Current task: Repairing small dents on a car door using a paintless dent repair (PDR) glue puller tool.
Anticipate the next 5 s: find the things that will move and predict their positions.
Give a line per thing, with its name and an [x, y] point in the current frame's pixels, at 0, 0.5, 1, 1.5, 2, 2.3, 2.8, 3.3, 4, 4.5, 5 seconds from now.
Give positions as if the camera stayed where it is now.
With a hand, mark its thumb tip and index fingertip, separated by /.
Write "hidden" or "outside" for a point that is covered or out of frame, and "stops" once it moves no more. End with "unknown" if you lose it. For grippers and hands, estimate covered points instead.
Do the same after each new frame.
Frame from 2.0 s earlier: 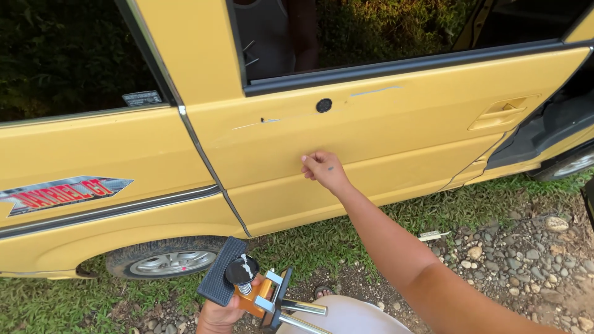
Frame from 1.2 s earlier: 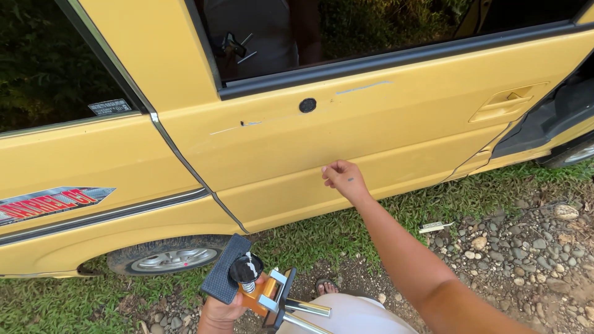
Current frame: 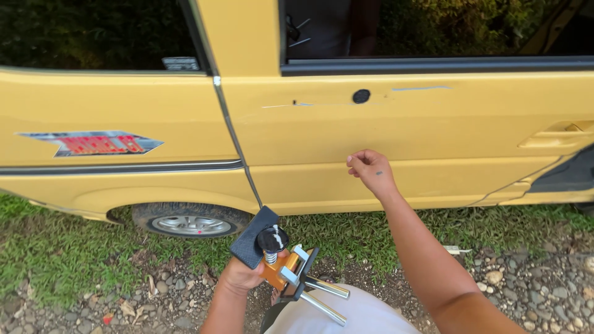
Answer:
orange dent puller tool with black pads: [277, 269] [273, 270] [266, 273] [265, 272] [249, 269] [257, 259] [271, 240] [290, 248] [292, 244] [302, 246] [291, 253]
blue glue tab with black adhesive: [272, 239] [269, 239] [262, 244] [265, 241] [249, 237] [261, 226] [277, 210] [296, 228] [348, 199] [346, 197] [343, 199]
left hand: [263, 269]/[276, 222] [259, 270]/[274, 220] [251, 276]/[267, 226] [249, 270]/[271, 225] [234, 266]/[256, 220] [245, 252]/[264, 228] [253, 238]/[275, 208] [283, 250]/[294, 239] [283, 239]/[295, 227] [294, 249]/[300, 232] [286, 256]/[288, 223]
right hand: [349, 157]/[350, 160] [329, 132]/[335, 130] [300, 104]/[304, 101] [294, 107]/[304, 109] [292, 98]/[302, 107] [293, 105]/[304, 110] [322, 215]/[315, 210] [297, 251]/[294, 213] [362, 194]/[336, 189] [361, 188]/[339, 194] [355, 194]/[341, 196]

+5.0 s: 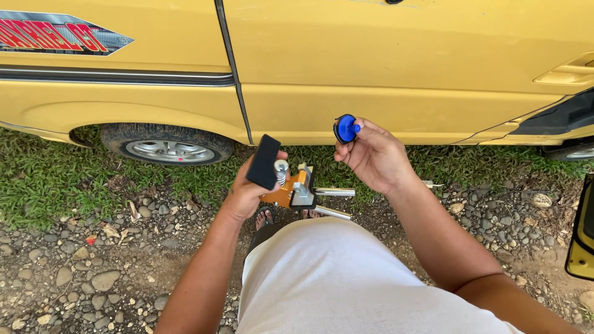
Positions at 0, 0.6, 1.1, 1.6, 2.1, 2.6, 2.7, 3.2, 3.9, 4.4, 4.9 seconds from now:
orange dent puller tool with black pads: [286, 186] [262, 179] [257, 171] [279, 176] [281, 175] [291, 172] [292, 173] [300, 180] [299, 180] [287, 180] [284, 181]
blue glue tab with black adhesive: [346, 128] [342, 135] [330, 137] [304, 141] [300, 146] [305, 132] [307, 132] [318, 144] [328, 144] [324, 143] [316, 141]
left hand: [280, 188]/[282, 155] [253, 169]/[265, 144] [255, 145]/[262, 127] [292, 146]/[288, 136] [292, 146]/[290, 133] [309, 150]/[297, 136] [307, 147]/[296, 135] [309, 145]/[304, 134] [317, 147]/[313, 138] [313, 165]/[307, 142] [299, 150]/[295, 135]
right hand: [360, 123]/[345, 125] [351, 128]/[334, 123] [340, 134]/[328, 121] [312, 141]/[305, 126] [307, 142]/[309, 151] [314, 131]/[305, 143] [315, 132]/[308, 144] [326, 140]/[318, 148] [336, 145]/[321, 142] [337, 145]/[316, 143] [325, 148]/[317, 154]

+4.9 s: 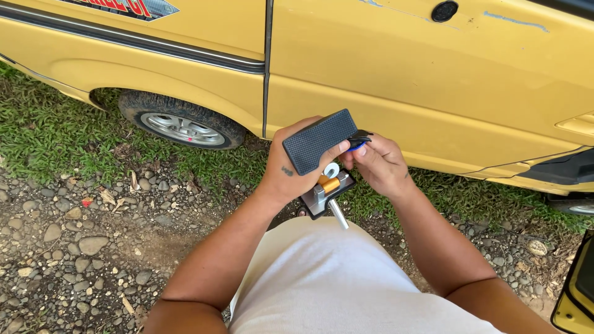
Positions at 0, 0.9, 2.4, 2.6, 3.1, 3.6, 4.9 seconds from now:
orange dent puller tool with black pads: [326, 173] [321, 172] [295, 177] [294, 177] [290, 177] [295, 175] [281, 171]
blue glue tab with black adhesive: [358, 141] [360, 142] [310, 140] [309, 140] [303, 145] [303, 142] [292, 144]
left hand: [347, 145]/[344, 131] [342, 142]/[343, 131] [304, 154]/[298, 132] [300, 153]/[297, 130] [294, 149]/[289, 134] [299, 151]/[293, 134] [291, 149]/[285, 131]
right hand: [362, 150]/[352, 155] [361, 156]/[348, 146] [316, 154]/[311, 144] [317, 156]/[307, 143] [304, 158]/[299, 147] [312, 154]/[305, 137] [429, 42]/[455, 39]

